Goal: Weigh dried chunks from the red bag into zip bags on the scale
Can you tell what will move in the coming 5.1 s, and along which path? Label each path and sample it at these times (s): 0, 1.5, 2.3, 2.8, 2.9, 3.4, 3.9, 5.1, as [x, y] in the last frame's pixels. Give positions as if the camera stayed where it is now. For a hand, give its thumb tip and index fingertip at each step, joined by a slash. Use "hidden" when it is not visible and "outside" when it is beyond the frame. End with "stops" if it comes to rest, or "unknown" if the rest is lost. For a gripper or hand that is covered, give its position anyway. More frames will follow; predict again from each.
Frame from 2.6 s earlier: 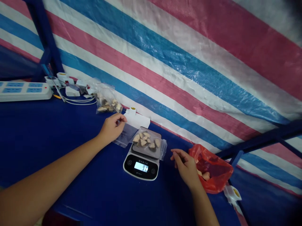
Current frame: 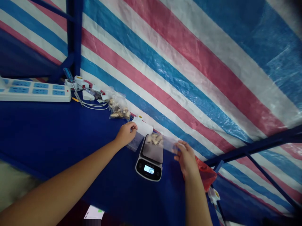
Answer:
clear zip bag with many dried chunks: [159, 141] [156, 151] stops
left hand: [134, 130]/[137, 130] [134, 130]/[137, 130] [146, 154]/[151, 136] [144, 135]/[144, 126] [142, 129]/[141, 125] [146, 148]/[148, 134] [146, 155]/[150, 138] [144, 136]/[141, 137]
right hand: [175, 143]/[179, 142] [175, 157]/[172, 162] [171, 158]/[169, 160] stops

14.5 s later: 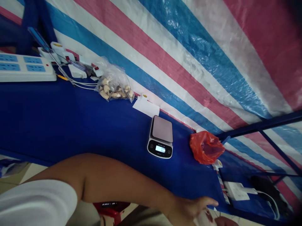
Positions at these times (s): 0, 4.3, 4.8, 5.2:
clear zip bag: [205, 219] hidden [179, 212] [187, 208]

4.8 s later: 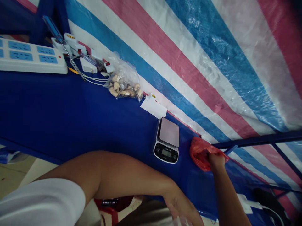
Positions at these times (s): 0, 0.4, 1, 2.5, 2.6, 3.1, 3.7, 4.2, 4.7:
clear zip bag: [182, 222] [191, 220] [190, 224] stops
handful of beige dried chunks: hidden [218, 161] [212, 209] [207, 197] [207, 197] [206, 195] [204, 197] [205, 198] [201, 198]
left hand: outside outside outside/[214, 221] outside/[210, 223] outside/[211, 223] [207, 225]/[210, 224] [208, 224]/[211, 223] [206, 225]/[210, 221] outside/[211, 224]

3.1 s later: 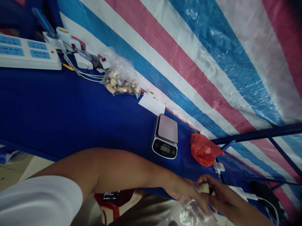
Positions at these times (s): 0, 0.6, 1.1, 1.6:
right hand: [203, 192]/[196, 188] [204, 195]/[200, 198] [205, 190]/[199, 195] [204, 198]/[193, 189]

